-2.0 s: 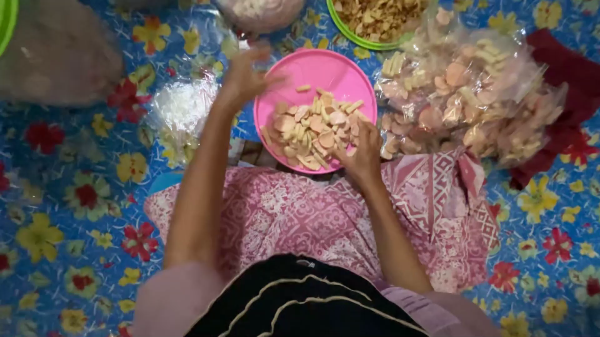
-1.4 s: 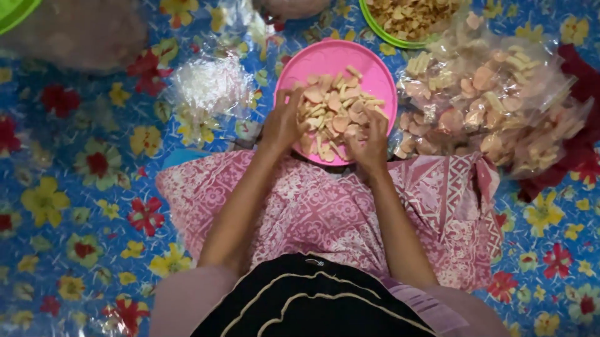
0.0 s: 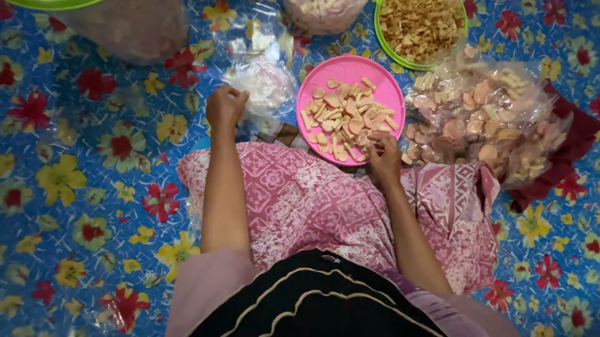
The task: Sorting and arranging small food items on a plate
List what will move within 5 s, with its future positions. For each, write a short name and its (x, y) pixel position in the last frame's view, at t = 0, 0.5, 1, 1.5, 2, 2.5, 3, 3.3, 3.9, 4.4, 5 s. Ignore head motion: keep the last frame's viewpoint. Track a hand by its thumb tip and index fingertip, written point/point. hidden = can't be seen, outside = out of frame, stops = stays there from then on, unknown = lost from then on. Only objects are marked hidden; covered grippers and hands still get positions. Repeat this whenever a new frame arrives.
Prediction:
small clear plastic bag: hidden hidden hidden hidden hidden hidden (263, 77) (294, 85) (349, 137) stops
left hand: (248, 94)/(239, 95) (249, 99)/(245, 92) (270, 90)/(265, 89) (242, 72)/(242, 71) (248, 90)/(246, 86) (243, 79)/(245, 71) (242, 71)/(248, 70) (276, 81)/(285, 82) (351, 125)/(353, 117) (348, 128)/(351, 121) (349, 138)/(358, 123)
right hand: (369, 145)/(370, 136) (366, 143)/(366, 136) (364, 141)/(363, 133) (364, 140)/(363, 133) (363, 141)/(362, 134) (364, 140)/(363, 132) (363, 139)/(363, 133) (361, 135)/(362, 130) (363, 136)/(361, 134) (361, 135)/(361, 134) (355, 136)/(355, 138)

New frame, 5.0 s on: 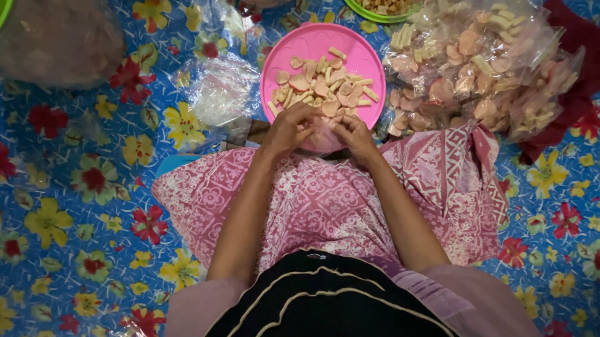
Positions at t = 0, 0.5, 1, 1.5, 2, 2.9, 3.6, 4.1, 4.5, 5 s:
small clear plastic bag: (322, 134) (322, 136) (326, 137) (316, 125) (256, 111) (327, 129) stops
left hand: (318, 133)/(324, 115) (316, 135)/(327, 118) (311, 130)/(314, 128) (252, 98)/(239, 84) (224, 94)/(218, 90) (324, 121)/(323, 114) (331, 129)/(330, 128) (332, 131)/(327, 129) (312, 126)/(318, 115) (335, 146)/(336, 126)
right hand: (328, 126)/(329, 127) (333, 125)/(334, 128) (345, 123)/(342, 123) (333, 118)/(331, 115) (288, 122)/(286, 103) (335, 134)/(335, 129) (332, 132)/(333, 131) (343, 135)/(335, 130) (341, 138)/(336, 133) (341, 145)/(334, 133)

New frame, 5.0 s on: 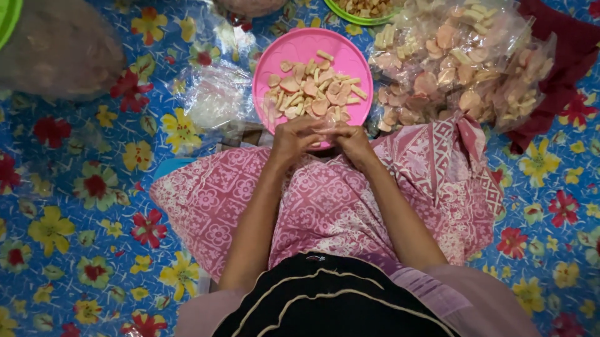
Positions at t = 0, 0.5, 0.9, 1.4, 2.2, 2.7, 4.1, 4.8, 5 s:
small clear plastic bag: (319, 124) (312, 114) (317, 118) (320, 125) (322, 125) (315, 122) stops
left hand: (325, 141)/(324, 121) (308, 117)/(303, 101) (309, 120)/(308, 104) (319, 132)/(318, 114) (321, 135)/(323, 116) (309, 120)/(308, 103) (310, 119)/(309, 103) (316, 126)/(315, 102) (318, 125)/(304, 86)
right hand: (331, 141)/(324, 129) (327, 109)/(323, 94) (329, 113)/(331, 106) (329, 120)/(329, 113) (332, 119)/(333, 116) (326, 119)/(329, 112) stops

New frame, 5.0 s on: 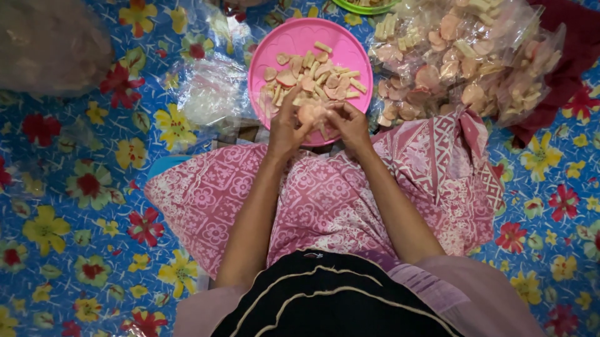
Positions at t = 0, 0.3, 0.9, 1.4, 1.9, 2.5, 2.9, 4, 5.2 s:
small clear plastic bag: (312, 115) (312, 115) (313, 117) (315, 119) (311, 120) (309, 118) (309, 120) (549, 38) (530, 26)
left hand: (316, 122)/(301, 82) (317, 122)/(291, 77) (315, 124)/(301, 92) (318, 129)/(313, 118) (315, 118)/(309, 111) (305, 110)/(306, 110) (302, 108)/(308, 113) (298, 108)/(299, 101) (255, 122)/(253, 107)
right hand: (324, 113)/(327, 106) (321, 118)/(328, 104) (325, 119)/(329, 101) (326, 127)/(326, 105) (319, 118)/(319, 108) (316, 119)/(316, 117) (321, 124)/(321, 122) (563, 41)/(579, 30) (341, 106)/(344, 99)

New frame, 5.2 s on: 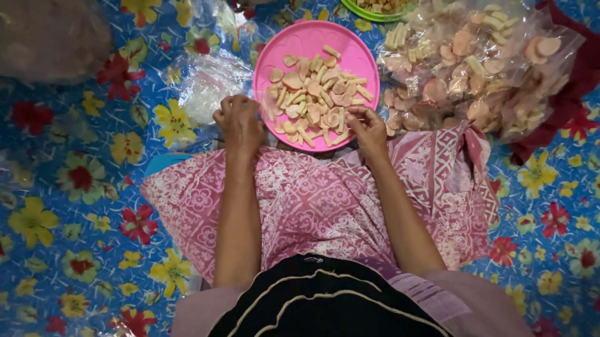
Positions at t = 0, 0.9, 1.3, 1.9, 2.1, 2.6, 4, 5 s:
small clear plastic bag: (261, 105) (322, 120) (331, 126) (327, 129) (328, 125) (333, 110) (335, 113) (330, 126)
left hand: (258, 124)/(257, 110) (314, 127)/(314, 125) (328, 137)/(327, 140) (340, 145)/(329, 128) (330, 134)/(326, 129) (237, 100)/(237, 95) (243, 64)/(244, 61) (338, 135)/(336, 128)
right hand: (348, 115)/(351, 108) (349, 121)/(337, 117) (345, 128)/(343, 117) (338, 131)/(337, 120) (334, 133)/(333, 125) (347, 122)/(347, 115) (349, 118)/(351, 111) (330, 132)/(333, 129)

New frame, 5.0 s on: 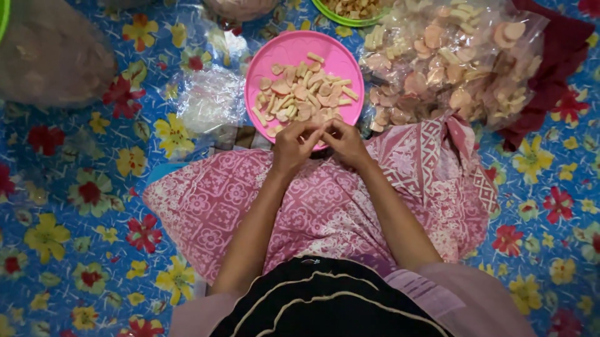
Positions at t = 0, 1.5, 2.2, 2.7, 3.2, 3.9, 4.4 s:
left hand: (323, 132)/(320, 125) (323, 136)/(319, 118) (308, 123)/(301, 108) (311, 128)/(303, 115) (316, 137)/(310, 120) (309, 128)/(305, 109) (316, 130)/(313, 113)
right hand: (319, 132)/(321, 129) (331, 138)/(320, 132) (328, 123)/(330, 114) (328, 115)/(333, 108) (323, 123)/(327, 116) (321, 123)/(319, 114) (315, 126)/(319, 121)

